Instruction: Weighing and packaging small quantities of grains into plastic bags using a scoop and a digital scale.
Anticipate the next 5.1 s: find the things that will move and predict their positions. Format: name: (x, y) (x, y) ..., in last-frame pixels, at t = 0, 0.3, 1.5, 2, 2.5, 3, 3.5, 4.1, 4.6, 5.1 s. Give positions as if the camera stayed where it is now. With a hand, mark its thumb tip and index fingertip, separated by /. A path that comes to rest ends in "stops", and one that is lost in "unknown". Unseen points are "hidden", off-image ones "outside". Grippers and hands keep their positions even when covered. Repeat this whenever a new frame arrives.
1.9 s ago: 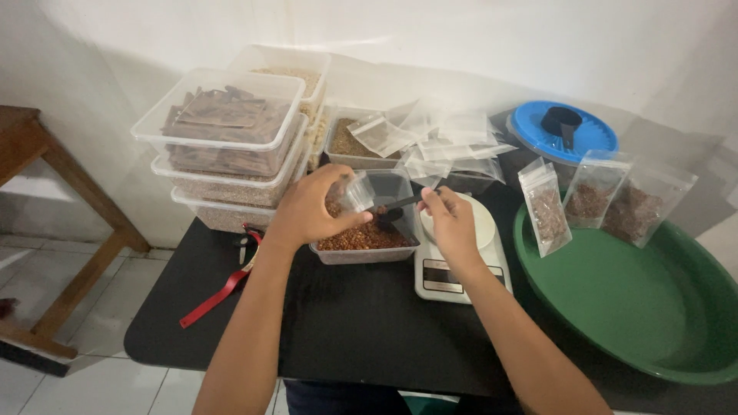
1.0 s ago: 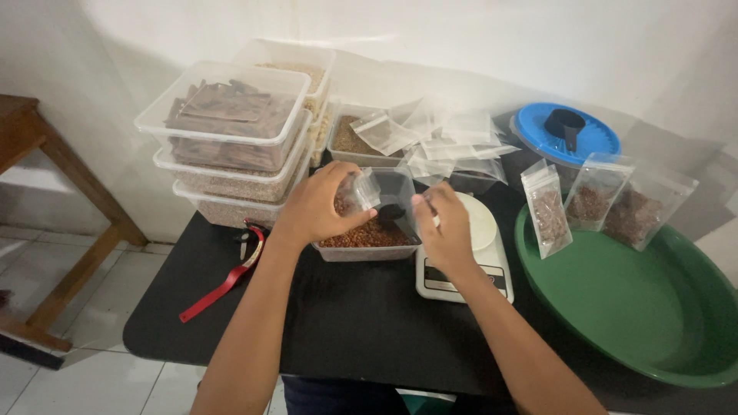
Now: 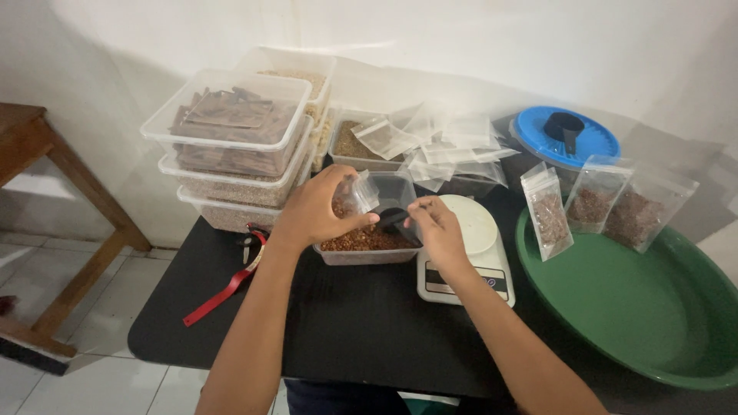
small clear zip bag of reddish grains: (354, 195) (358, 203) (355, 199) (355, 201) (354, 205) (344, 169) (427, 236) (488, 199) (471, 209) (461, 230)
left hand: (378, 220)/(358, 180) (382, 234)/(360, 191) (377, 224)/(358, 184) (378, 229)/(358, 188) (378, 233)/(362, 191) (362, 176)/(357, 150) (451, 234)/(462, 212) (499, 191)/(493, 184) (467, 207)/(469, 207) (468, 275)/(453, 232)
right hand: (414, 205)/(406, 219) (442, 190)/(432, 210) (395, 217)/(392, 237) (428, 199)/(420, 217) (393, 215)/(399, 215) (394, 221)/(405, 223) (448, 225)/(449, 178) (522, 193)/(528, 183) (498, 214)/(501, 207) (488, 267)/(487, 241)

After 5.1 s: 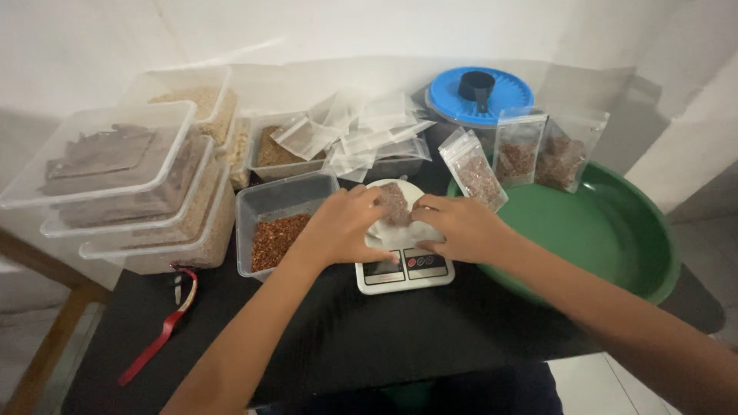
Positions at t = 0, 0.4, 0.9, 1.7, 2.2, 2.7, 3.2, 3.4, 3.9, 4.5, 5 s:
small clear zip bag of reddish grains: (393, 212) (391, 210) (391, 210) (391, 210) (391, 210) (391, 210) (393, 205) (398, 223) (264, 179) (270, 188) (262, 184)
left hand: (398, 259)/(378, 219) (379, 216)/(367, 199) (373, 228)/(357, 224) (376, 231)/(359, 228) (376, 232)/(360, 229) (376, 229)/(360, 228) (392, 241)/(385, 189) (404, 264)/(401, 183) (289, 199)/(262, 154) (289, 206)/(251, 169) (277, 193)/(234, 161)
right hand: (418, 246)/(413, 220) (442, 230)/(436, 211) (448, 232)/(439, 217) (447, 238)/(437, 219) (447, 236)/(438, 218) (425, 247)/(418, 202) (430, 199)/(415, 198) (419, 195)/(405, 187) (335, 200)/(334, 190) (330, 238)/(338, 236) (330, 224)/(335, 221)

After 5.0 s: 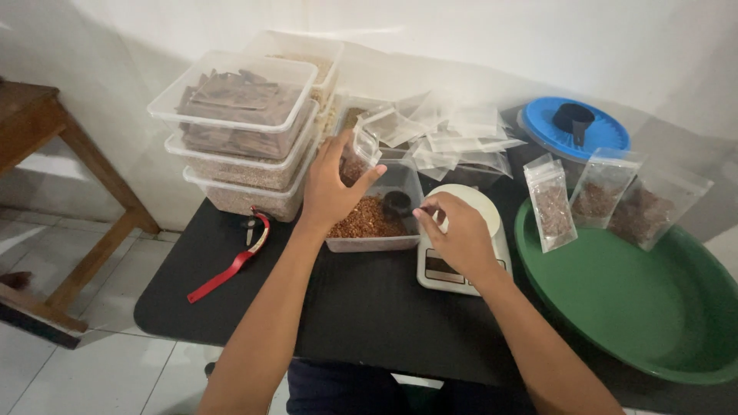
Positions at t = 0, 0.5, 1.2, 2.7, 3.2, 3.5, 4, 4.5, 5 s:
small clear zip bag of reddish grains: (360, 158) (367, 162) (370, 167) (374, 177) (372, 175) (380, 184) (381, 186) (350, 176) (416, 217)
black plastic measuring scoop: (404, 207) (401, 206) (409, 202) (403, 207) (410, 204) (428, 182) (425, 180) (398, 208) hidden
left hand: (384, 168)/(351, 130) (394, 180)/(362, 140) (392, 185)/(372, 145) (393, 202)/(375, 161) (391, 198)/(376, 158) (393, 210)/(383, 167) (395, 213)/(383, 167) (342, 152)/(372, 152) (433, 190)/(436, 176)
right hand: (418, 211)/(422, 210) (412, 212)/(414, 227) (442, 194)/(436, 213) (410, 216)/(416, 233) (435, 198)/(433, 219) (471, 181)/(462, 201) (443, 188)/(446, 193) (405, 218)/(412, 220) (449, 208)/(449, 177)

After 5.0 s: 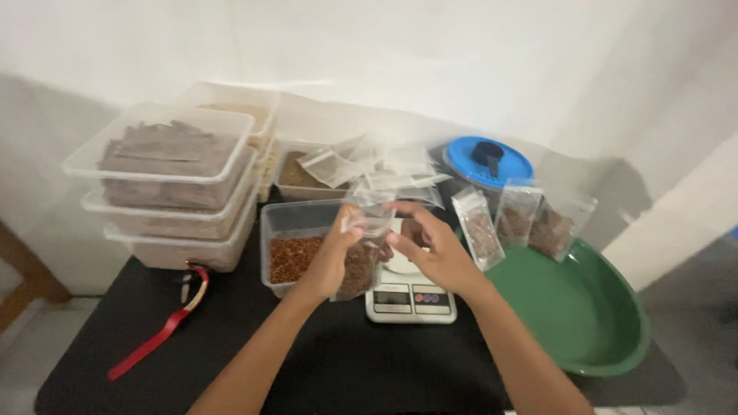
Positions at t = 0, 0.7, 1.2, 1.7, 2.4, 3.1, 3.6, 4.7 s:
small clear zip bag of reddish grains: (362, 251) (421, 227) (417, 235) (409, 240) (409, 240) (409, 240) (417, 237) (301, 199)
left hand: (373, 225)/(376, 211) (430, 226)/(428, 226) (415, 254)/(413, 249) (425, 274)/(410, 253) (404, 259)/(398, 251) (404, 264)/(396, 256) (414, 261)/(412, 245) (327, 221)/(304, 165)
right hand: (390, 240)/(387, 212) (455, 230)/(447, 219) (440, 256)/(437, 240) (442, 281)/(441, 254) (440, 298)/(439, 256) (439, 288)/(441, 255) (450, 259)/(441, 247) (366, 256)/(363, 250)

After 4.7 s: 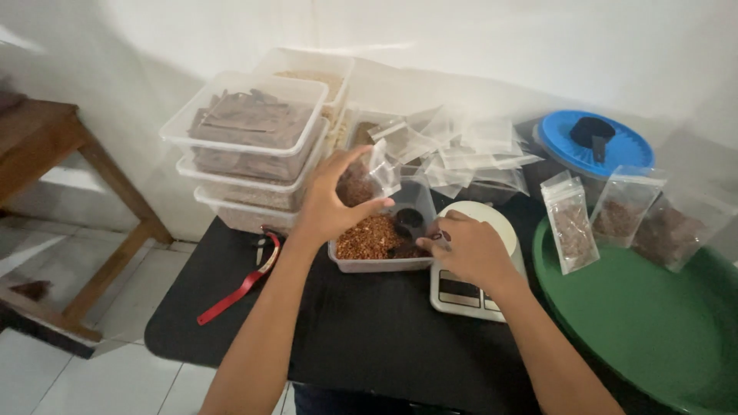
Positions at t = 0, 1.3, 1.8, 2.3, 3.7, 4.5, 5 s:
small clear zip bag of reddish grains: (367, 179) (400, 210) (402, 213) (401, 211) (382, 190) (402, 213) (400, 211)
black plastic measuring scoop: (413, 227) (418, 222) (423, 216) (431, 208) (420, 214) (423, 218) (426, 211)
left hand: (393, 207)/(374, 145) (413, 238)/(416, 184) (415, 238)/(414, 184) (415, 237)/(410, 182) (400, 213)/(386, 163) (412, 241)/(412, 186) (413, 238)/(410, 183)
right hand: (431, 245)/(428, 238) (435, 218)/(434, 220) (450, 212)/(442, 230) (465, 202)/(459, 220) (445, 217)/(450, 224) (450, 209)/(446, 229) (462, 203)/(460, 227)

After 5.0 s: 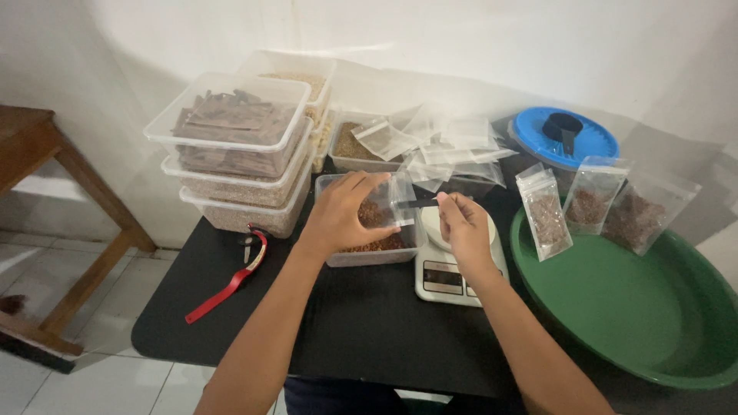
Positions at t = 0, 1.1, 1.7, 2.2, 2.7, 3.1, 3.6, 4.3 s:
small clear zip bag of reddish grains: (383, 205) (364, 189) (467, 230) (477, 212) (463, 221) (463, 229) stops
black plastic measuring scoop: (408, 205) (398, 218) (396, 211) stops
left hand: (396, 230)/(391, 177) (384, 214)/(377, 161) (494, 262)/(519, 207) (473, 212)/(479, 212) (446, 229)/(453, 222) (456, 261)/(458, 225) (468, 260)/(457, 229) (451, 249)/(434, 234)
right hand: (442, 196)/(440, 218) (414, 215)/(422, 221) (495, 236)/(490, 206) (510, 212)/(513, 209) (483, 228)/(482, 227) (478, 261)/(480, 236) (501, 257)/(495, 231) (498, 245)/(496, 236)

